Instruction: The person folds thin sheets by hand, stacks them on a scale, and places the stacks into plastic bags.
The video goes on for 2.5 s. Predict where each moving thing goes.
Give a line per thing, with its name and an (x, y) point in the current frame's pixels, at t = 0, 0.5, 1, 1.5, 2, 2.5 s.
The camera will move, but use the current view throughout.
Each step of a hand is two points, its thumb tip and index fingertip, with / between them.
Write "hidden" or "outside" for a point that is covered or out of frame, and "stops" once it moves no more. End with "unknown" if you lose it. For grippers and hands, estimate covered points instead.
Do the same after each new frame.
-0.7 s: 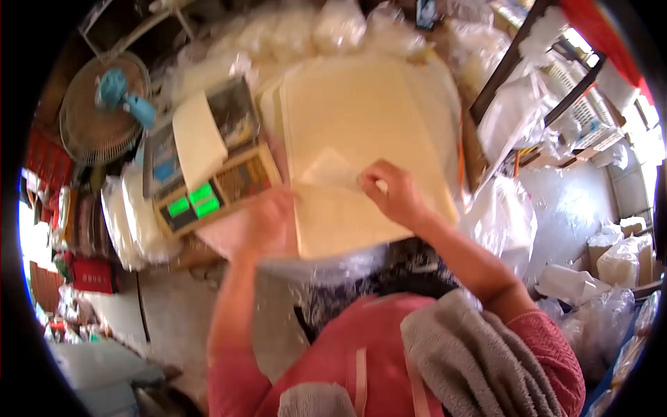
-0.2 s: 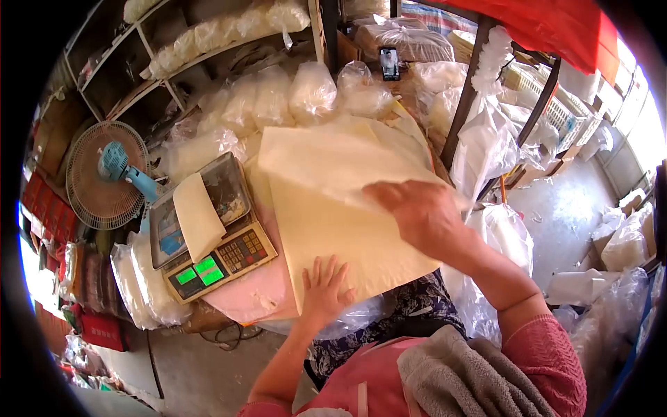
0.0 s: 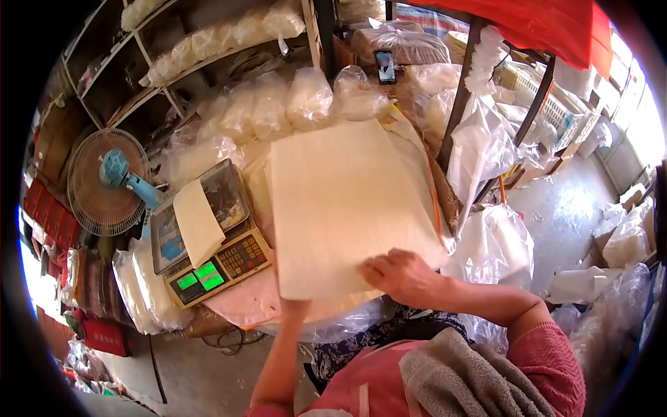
thin pale yellow sheet: (349, 208) (346, 231) (335, 217) (342, 221) (345, 247) (340, 234)
left hand: (318, 276)/(303, 254) (290, 270)/(287, 263) (335, 265)/(314, 239) (298, 272)/(302, 257) (313, 286)/(309, 272) (342, 277)/(321, 245)
right hand: (381, 277)/(363, 267) (420, 245)/(410, 232) (385, 210)/(393, 191) (352, 250)/(342, 227) (393, 272)/(379, 261) (371, 244)/(379, 207)

